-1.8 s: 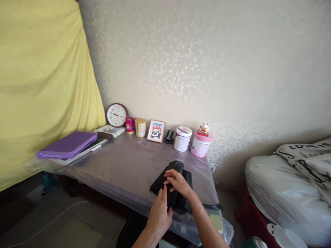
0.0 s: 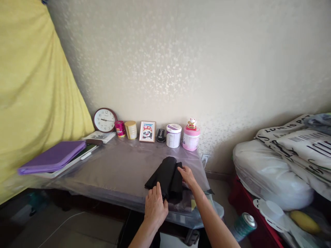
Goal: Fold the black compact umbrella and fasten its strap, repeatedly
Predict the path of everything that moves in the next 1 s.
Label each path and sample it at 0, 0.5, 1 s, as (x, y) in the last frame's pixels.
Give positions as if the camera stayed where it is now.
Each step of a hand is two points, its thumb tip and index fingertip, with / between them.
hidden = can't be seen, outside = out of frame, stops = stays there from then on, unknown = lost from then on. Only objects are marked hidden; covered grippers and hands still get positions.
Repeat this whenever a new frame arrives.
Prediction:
right hand: (178, 167)/(178, 168) (173, 165)/(173, 162) (169, 164)/(170, 160)

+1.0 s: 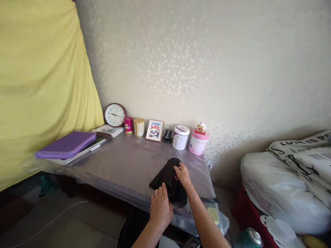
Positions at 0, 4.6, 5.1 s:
black compact umbrella: (170, 181) (198, 178) (198, 180)
right hand: (175, 166)/(176, 163) (202, 172)/(197, 171) (203, 172)/(198, 171)

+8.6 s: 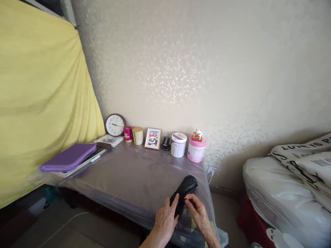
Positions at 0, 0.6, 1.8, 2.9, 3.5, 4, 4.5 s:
left hand: (173, 216)/(178, 195) (174, 218)/(178, 197) (165, 231)/(172, 199) (164, 230)/(172, 200) (165, 227)/(171, 199) (166, 225)/(170, 199) (159, 206)/(155, 191)
right hand: (186, 200)/(184, 200) (180, 191)/(178, 192) (180, 193)/(176, 189) (180, 192)/(177, 193) (187, 200)/(186, 200) (202, 204)/(200, 201) (201, 206)/(199, 203)

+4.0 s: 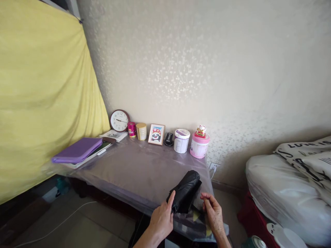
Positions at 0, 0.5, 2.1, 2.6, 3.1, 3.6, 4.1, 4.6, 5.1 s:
black compact umbrella: (185, 192) (179, 190) (188, 182) (189, 184) (183, 179) (186, 186) (189, 192) (190, 196) (191, 196)
left hand: (169, 215)/(173, 191) (163, 198)/(159, 183) (173, 201)/(170, 202) (173, 206)/(170, 214) (178, 201)/(176, 201) (177, 202)/(175, 189) (172, 208)/(174, 189) (169, 210)/(174, 190) (169, 212)/(173, 191)

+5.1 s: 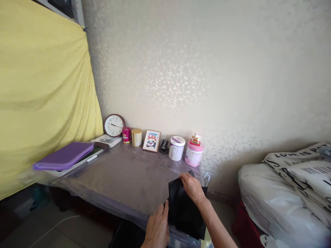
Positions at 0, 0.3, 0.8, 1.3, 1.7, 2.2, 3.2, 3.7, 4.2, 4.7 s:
left hand: (162, 226)/(167, 201) (162, 229)/(171, 206) (162, 235)/(172, 204) (164, 227)/(172, 204) (162, 229)/(172, 203) (165, 228)/(171, 202) (165, 231)/(171, 204) (171, 223)/(172, 206) (172, 225)/(178, 205) (170, 226)/(174, 203)
right hand: (182, 178)/(179, 179) (177, 181)/(175, 183) (177, 193)/(173, 189) (175, 195)/(172, 193) (183, 178)/(181, 181) unknown

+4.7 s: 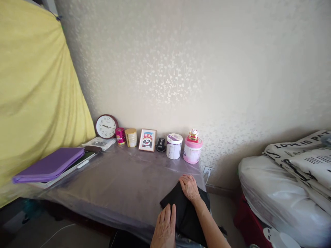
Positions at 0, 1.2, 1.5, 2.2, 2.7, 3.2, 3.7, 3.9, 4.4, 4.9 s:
left hand: (170, 231)/(173, 206) (165, 241)/(173, 206) (169, 241)/(172, 206) (170, 238)/(170, 208) (177, 230)/(181, 209) (168, 229)/(175, 207) (172, 231)/(173, 207) (172, 231)/(173, 206) (170, 229)/(172, 205) (170, 228)/(171, 204)
right hand: (181, 180)/(177, 182) (202, 197)/(201, 198) (192, 184)/(191, 183) (179, 181)/(179, 179) (177, 187)/(173, 186) (177, 205)/(171, 201) (181, 180)/(177, 181) (183, 176)/(180, 177) (210, 196)/(207, 195) (205, 195)/(203, 199)

